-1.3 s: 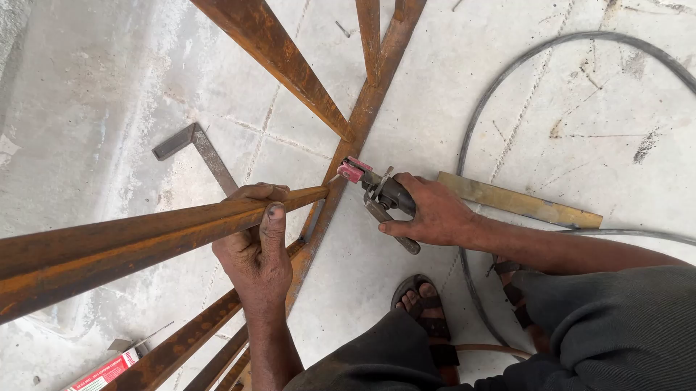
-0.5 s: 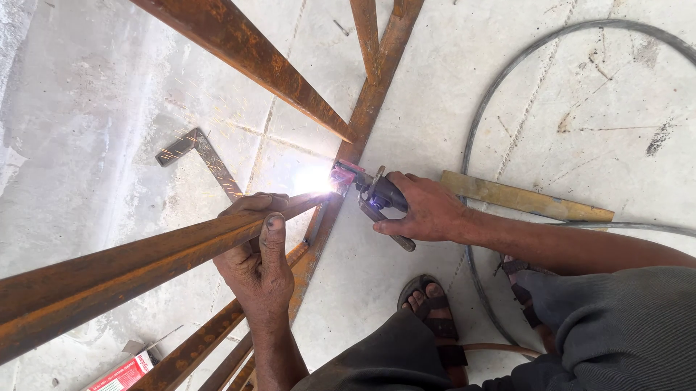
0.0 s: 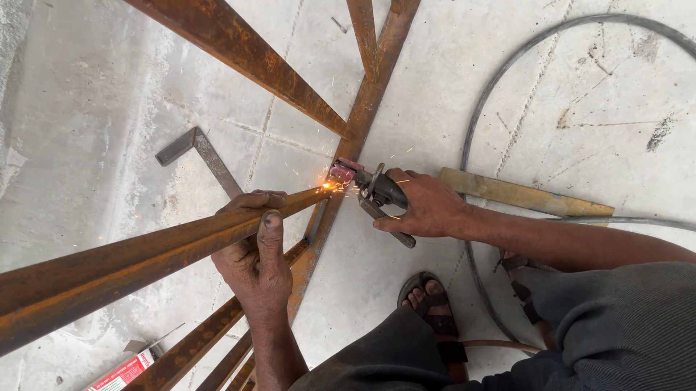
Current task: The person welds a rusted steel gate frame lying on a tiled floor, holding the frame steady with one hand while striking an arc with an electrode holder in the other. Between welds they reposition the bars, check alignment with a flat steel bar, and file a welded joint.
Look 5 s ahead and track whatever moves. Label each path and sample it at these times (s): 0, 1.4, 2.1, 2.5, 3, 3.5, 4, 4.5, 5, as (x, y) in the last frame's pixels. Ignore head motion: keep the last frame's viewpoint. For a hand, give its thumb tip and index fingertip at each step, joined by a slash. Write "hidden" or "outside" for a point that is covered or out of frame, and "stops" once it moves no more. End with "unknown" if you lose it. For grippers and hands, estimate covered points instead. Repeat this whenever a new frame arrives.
electrode holder with pink jaws: (382, 188) (388, 191) (608, 4) (571, 5) (583, 10) (588, 7) stops
short dark steel spacer piece: (315, 220) hidden (319, 217) (321, 209) (355, 163) (344, 154) (344, 150) (325, 177) (324, 180)
left hand: (273, 211)/(270, 200) (274, 213)/(270, 201) (342, 235)/(319, 227) (321, 228)/(313, 222) (354, 181)/(348, 173) (347, 173)/(339, 166) (352, 173)/(331, 163) (351, 165)/(331, 156) (346, 173)/(332, 160)
right hand: (380, 227)/(391, 183) (385, 229)/(392, 186) (572, 59)/(634, 8) (539, 50)/outside (539, 66)/(573, 22) (498, 100)/(507, 62) (467, 114)/(464, 82) (382, 156)/(366, 138) (359, 150)/(341, 120)

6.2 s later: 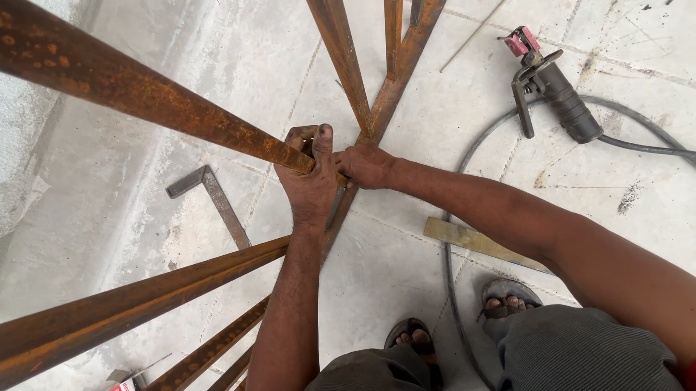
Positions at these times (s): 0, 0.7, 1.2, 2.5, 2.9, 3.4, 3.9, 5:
electrode holder with pink jaws: (551, 85) (551, 85) (551, 85) (551, 85) (551, 85) (554, 77) (530, 93) (405, 155)
left hand: (329, 128)/(328, 138) (332, 134)/(323, 128) (335, 138)/(317, 136) (340, 147)/(345, 164) (332, 162)/(342, 174) (331, 153)/(332, 182) (327, 184)/(334, 167) (316, 187)/(320, 172)
right hand: (350, 187)/(333, 177) (348, 182)/(341, 174) (356, 176)/(345, 171) (356, 166)/(356, 164) (420, 138)/(416, 116) (533, 95)/(563, 68) (509, 124)/(533, 88) (401, 192)/(405, 149)

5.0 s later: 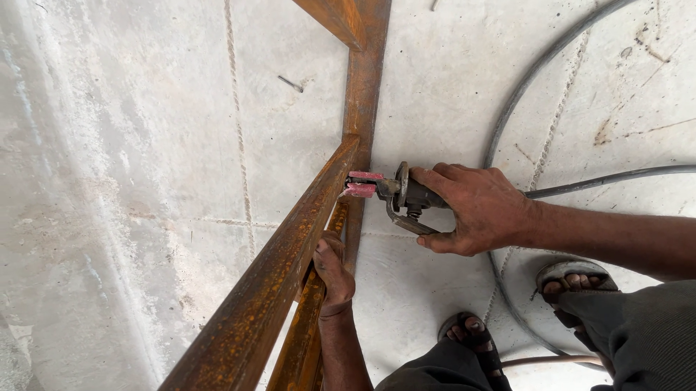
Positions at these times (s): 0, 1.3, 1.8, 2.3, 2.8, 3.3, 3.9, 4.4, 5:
electrode holder with pink jaws: (419, 192) (419, 192) (415, 194) (414, 194) (423, 190) (419, 194) (433, 194) outside outside
left hand: (316, 248)/(314, 236) (321, 243)/(328, 235) (318, 240)/(314, 235) (322, 239)/(328, 249) (317, 244)/(331, 237) (323, 246)/(328, 231) (321, 234)/(336, 244) (318, 248)/(304, 242) (366, 253)/(328, 245)
right hand: (427, 244)/(414, 169) (429, 244)/(411, 167) (427, 244)/(408, 171) (427, 243)/(405, 170) (430, 243)/(415, 166) (428, 245)/(411, 172) (443, 250)/(421, 170) (628, 37)/outside (647, 62)/outside

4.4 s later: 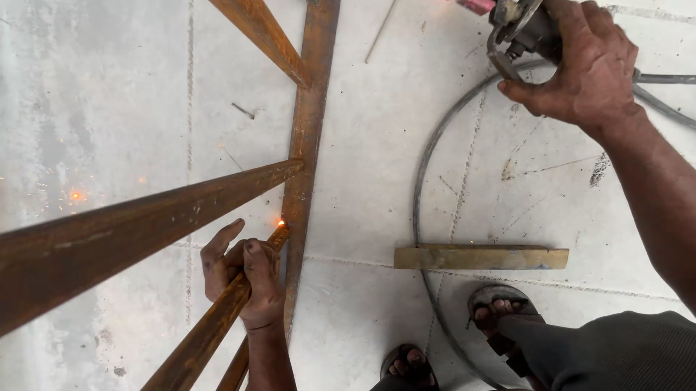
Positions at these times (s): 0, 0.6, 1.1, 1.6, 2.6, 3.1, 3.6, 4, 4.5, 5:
electrode holder with pink jaws: (537, 29) outside stops
yellowish flat metal bar: (482, 257) (482, 257) (482, 257) (482, 244) (601, 161) (498, 131) (424, 110) (420, 111) (359, 92) (359, 92)
short dark steel spacer piece: hidden (280, 255) (397, 311) (371, 265) (317, 173) (308, 182) (300, 190) (293, 197) (303, 175) (305, 174)
left hand: (250, 242)/(237, 236) (307, 269)/(269, 259) (389, 306)/(389, 304) unknown
right hand: (508, 87)/(544, 7) (522, 104)/(556, 65) (479, 272)/(462, 230) (493, 267)/(487, 232) (627, 203)/(654, 146) (513, 162)/(510, 119) (429, 136)/(425, 99) (425, 136)/(419, 95) (317, 165)/(305, 157) (323, 159)/(299, 144)

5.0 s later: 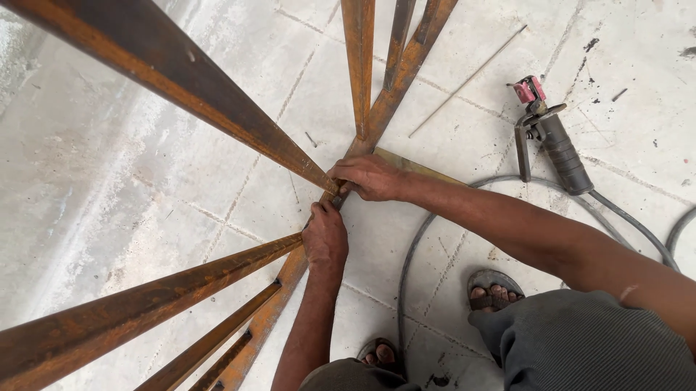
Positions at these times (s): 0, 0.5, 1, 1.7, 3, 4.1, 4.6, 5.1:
yellowish flat metal bar: (437, 177) (422, 219) (402, 199) (423, 200) (408, 217) (411, 231) (382, 242) (414, 216)
short dark steel spacer piece: (329, 200) (357, 283) (357, 291) (329, 210) (318, 223) (324, 233) (356, 302) (328, 235)
left hand: (332, 223)/(324, 212) (350, 292)/(346, 289) (357, 306)/(353, 304) (328, 227)/(321, 218) (319, 233)/(309, 217) (323, 246)/(317, 232) (350, 318)/(348, 311) (327, 250)/(322, 242)
right hand: (348, 193)/(336, 175) (414, 226)/(411, 195) (390, 227)/(381, 199) (407, 218)/(404, 191) (403, 235)/(394, 213) (406, 249)/(397, 226) (374, 250)/(382, 229) (406, 230)/(412, 207)

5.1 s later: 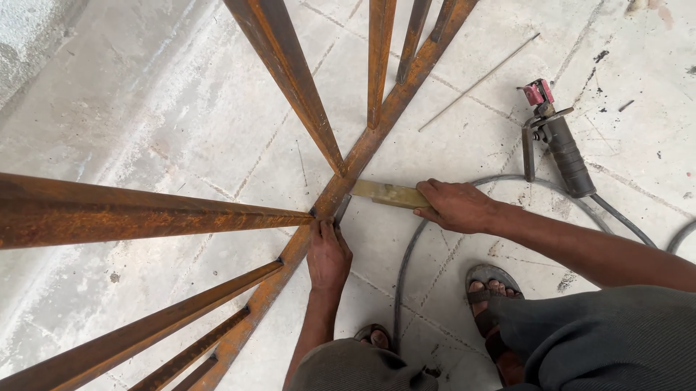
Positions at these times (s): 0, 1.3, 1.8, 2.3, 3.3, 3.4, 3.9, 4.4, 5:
yellowish flat metal bar: (424, 200) (457, 183) (457, 183) (457, 183) (457, 183) (457, 183) (457, 186) (467, 183) (470, 167)
short dark steel spacer piece: (340, 211) (338, 182) (333, 179) (335, 179) (332, 183) (331, 180) (324, 193) (324, 193) hidden
left hand: (337, 228)/(332, 220) (337, 211)/(325, 198) (338, 203)/(324, 194) (337, 206)/(319, 193) (334, 214)/(316, 196) (335, 217)/(316, 196) (382, 295)/(377, 284) (349, 137)/(302, 120) (351, 167)/(338, 162)
right hand: (415, 213)/(422, 193) (355, 179)/(333, 146) (341, 175)/(343, 166) (345, 172)/(343, 166) (330, 133)/(308, 137) (334, 137)/(318, 138) (437, 195)/(428, 168) (462, 198)/(459, 172) (462, 183)/(455, 158)

